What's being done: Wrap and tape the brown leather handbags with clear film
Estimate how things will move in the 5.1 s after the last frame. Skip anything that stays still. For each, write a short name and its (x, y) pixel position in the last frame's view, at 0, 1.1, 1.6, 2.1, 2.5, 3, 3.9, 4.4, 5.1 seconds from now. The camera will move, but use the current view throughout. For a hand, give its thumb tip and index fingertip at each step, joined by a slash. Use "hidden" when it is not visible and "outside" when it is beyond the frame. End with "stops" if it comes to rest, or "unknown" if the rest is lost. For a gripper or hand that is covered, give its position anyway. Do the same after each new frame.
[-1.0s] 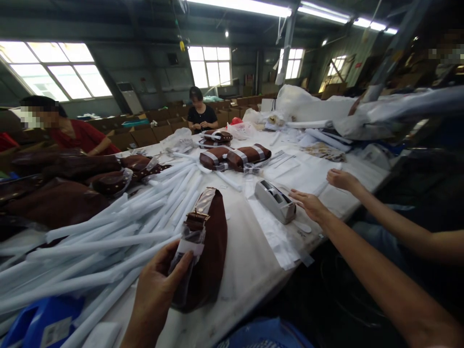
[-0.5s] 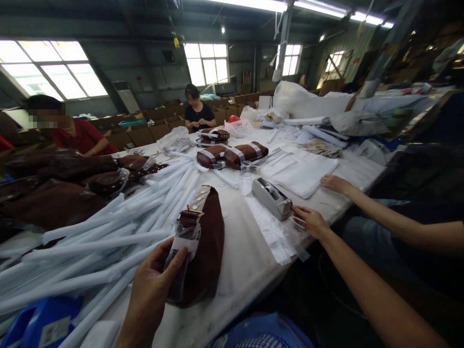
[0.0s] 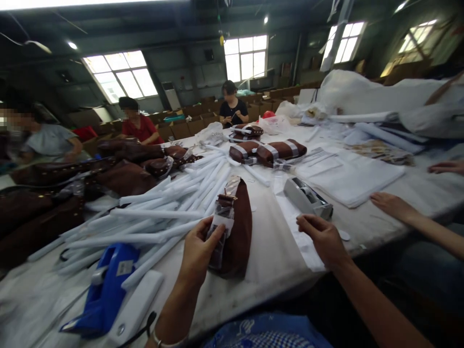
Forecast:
brown leather handbag: (232, 228) hidden hidden (231, 216) (228, 232) (227, 252) (233, 249) (242, 244) (242, 237)

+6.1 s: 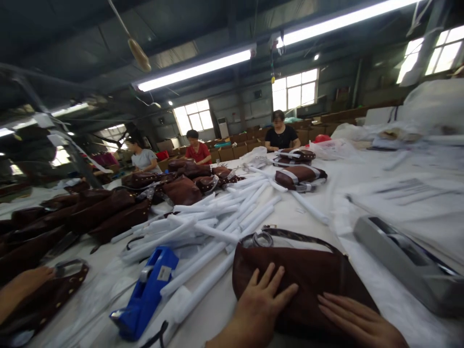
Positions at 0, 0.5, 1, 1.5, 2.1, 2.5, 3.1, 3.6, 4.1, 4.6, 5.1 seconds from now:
brown leather handbag: (301, 285) (289, 280) (289, 281) (286, 280) (289, 278) (293, 279) (292, 282) (283, 272) (290, 291) stops
left hand: (281, 304)/(293, 285) (275, 313)/(292, 294) (276, 286)/(275, 262) (275, 287)/(275, 265) (274, 288)/(274, 267) (273, 286)/(273, 265) (257, 280)/(259, 259) (299, 305)/(299, 285) (274, 281)/(271, 259) (276, 294)/(274, 269) (281, 289)/(280, 264)
right hand: (351, 324)/(323, 308) (291, 286)/(284, 259) (290, 289)/(282, 263) (309, 291)/(306, 260) (288, 294)/(280, 266) (353, 303)/(372, 284) unknown

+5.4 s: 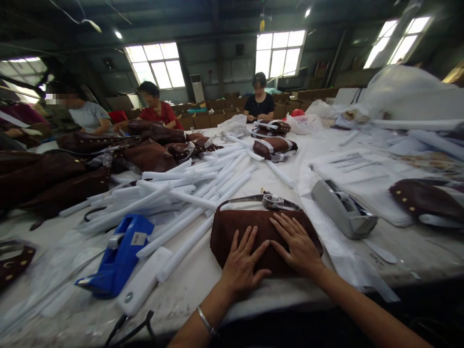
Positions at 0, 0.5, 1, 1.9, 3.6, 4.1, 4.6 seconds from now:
brown leather handbag: (265, 240) (265, 238) (265, 240) (262, 233) (271, 235) (271, 231) (267, 243)
white translucent wrapping strip: (194, 200) (189, 199) (217, 165) (296, 267) hidden hidden hidden
left hand: (270, 271)/(269, 241) (266, 275)/(270, 246) (259, 271)/(267, 242) (255, 270)/(271, 243) (277, 270)/(283, 244) (277, 263)/(272, 243) unknown
right hand: (275, 240)/(272, 220) (204, 210)/(200, 192) (249, 182)/(248, 174) (314, 271)/(312, 262) unknown

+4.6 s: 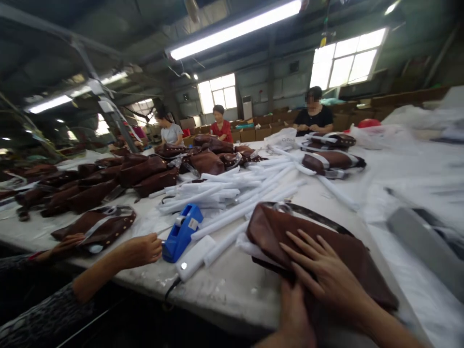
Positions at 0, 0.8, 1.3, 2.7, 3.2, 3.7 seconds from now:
brown leather handbag: (315, 256) (304, 253) (300, 254) (311, 258) (301, 252) (310, 248)
right hand: (298, 267)/(284, 247) (306, 268)/(297, 263) (318, 265)/(305, 248) unknown

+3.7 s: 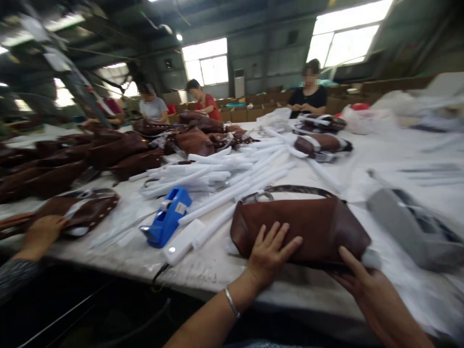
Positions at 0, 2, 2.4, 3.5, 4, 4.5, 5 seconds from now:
brown leather handbag: (299, 230) (280, 223) (283, 229) (282, 230) (284, 231) (286, 231) (282, 228)
white translucent wrapping strip: hidden (337, 251) (313, 200) (324, 221) (319, 227) (317, 228) (318, 231)
left hand: (284, 251)/(300, 239) (270, 242)/(292, 230) (279, 248)/(303, 242) (280, 248)/(302, 241) (293, 256)/(318, 245) (297, 255)/(318, 246) (300, 258)/(321, 253)
right hand: (346, 253)/(341, 244) (329, 202)/(330, 198) (306, 202)/(308, 203) (321, 230)/(314, 220) (325, 258)/(314, 245) (330, 279)/(318, 266) (341, 272)/(336, 258)

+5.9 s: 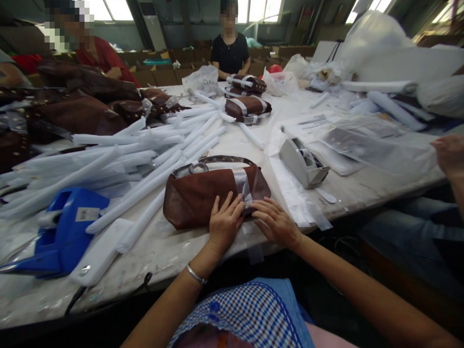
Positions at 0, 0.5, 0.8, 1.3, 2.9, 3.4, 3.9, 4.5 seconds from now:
right hand: (259, 220)/(250, 215) (264, 244)/(250, 241) (265, 248)/(252, 247) (267, 211)/(253, 209) unknown

